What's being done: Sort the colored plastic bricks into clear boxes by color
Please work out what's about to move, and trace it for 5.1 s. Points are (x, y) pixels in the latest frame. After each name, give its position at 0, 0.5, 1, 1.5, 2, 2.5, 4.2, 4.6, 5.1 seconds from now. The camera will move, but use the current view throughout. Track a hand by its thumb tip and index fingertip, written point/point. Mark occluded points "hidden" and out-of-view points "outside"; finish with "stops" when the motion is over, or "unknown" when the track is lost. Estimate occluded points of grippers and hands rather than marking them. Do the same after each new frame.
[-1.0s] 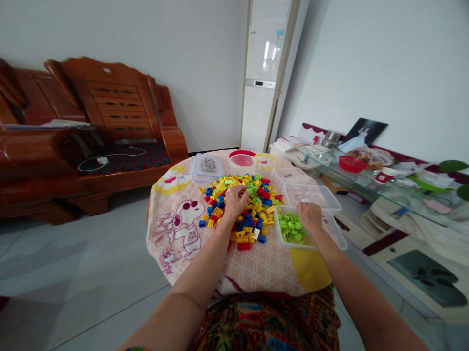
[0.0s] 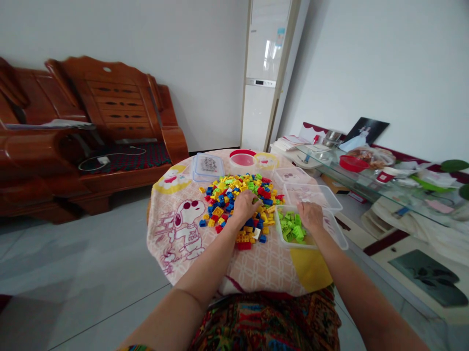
lime green brick: (256, 200) (258, 198) (292, 221) hidden hidden hidden hidden hidden hidden
left hand: (258, 201)/(257, 201) (263, 200)/(264, 199) (290, 224)/(300, 218) (256, 203)/(261, 202) (253, 197)/(261, 190) (257, 194)/(260, 194) (246, 172)/(249, 170) (256, 199)/(258, 196) (256, 175)/(258, 173)

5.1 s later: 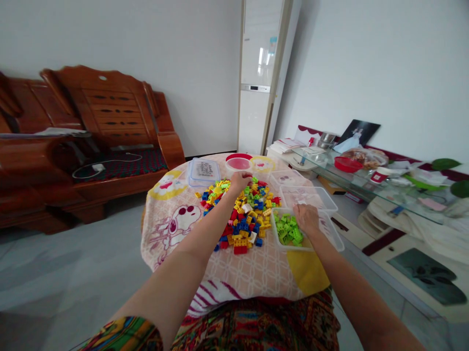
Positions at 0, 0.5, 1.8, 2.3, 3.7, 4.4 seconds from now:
left hand: (252, 178)/(254, 176) (264, 179)/(264, 176) (244, 165)/(243, 161) (267, 190)/(271, 189) (238, 168)/(239, 162) (235, 215)/(236, 213)

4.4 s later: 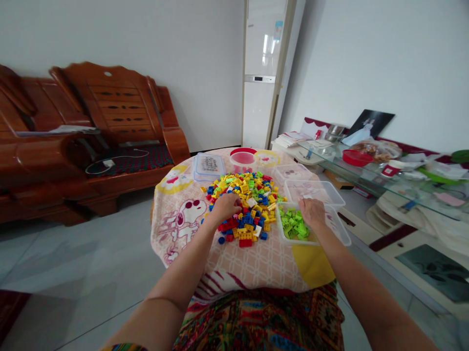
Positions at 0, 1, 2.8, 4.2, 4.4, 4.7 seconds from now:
left hand: (239, 209)/(240, 207) (240, 167)/(239, 162) (237, 161)/(238, 157) (242, 182)/(243, 180) (245, 164)/(244, 158) (240, 176)/(242, 172)

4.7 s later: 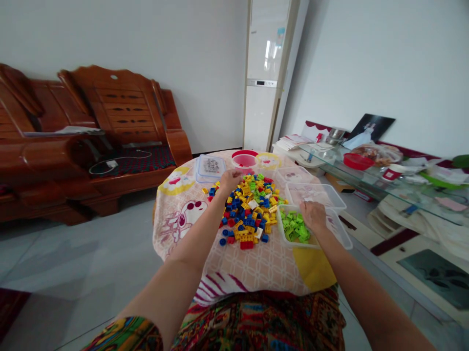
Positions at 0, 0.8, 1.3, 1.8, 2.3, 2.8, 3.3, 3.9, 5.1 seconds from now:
left hand: (242, 178)/(244, 174) (243, 207)/(244, 203) (249, 179)/(251, 177) (256, 202)/(259, 198) (252, 206)/(259, 205) (256, 215)/(258, 212) (252, 208)/(253, 208) (241, 204)/(238, 204) (246, 242)/(248, 236)

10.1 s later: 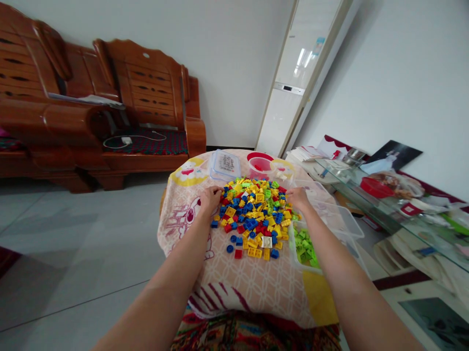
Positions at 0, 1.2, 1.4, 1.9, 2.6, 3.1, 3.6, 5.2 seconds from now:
right hand: (285, 199)/(283, 197) (286, 206)/(282, 201) (285, 207)/(283, 202) (288, 204)/(282, 196) (277, 202)/(274, 199) (282, 205)/(276, 199) (293, 176)/(296, 170) unknown

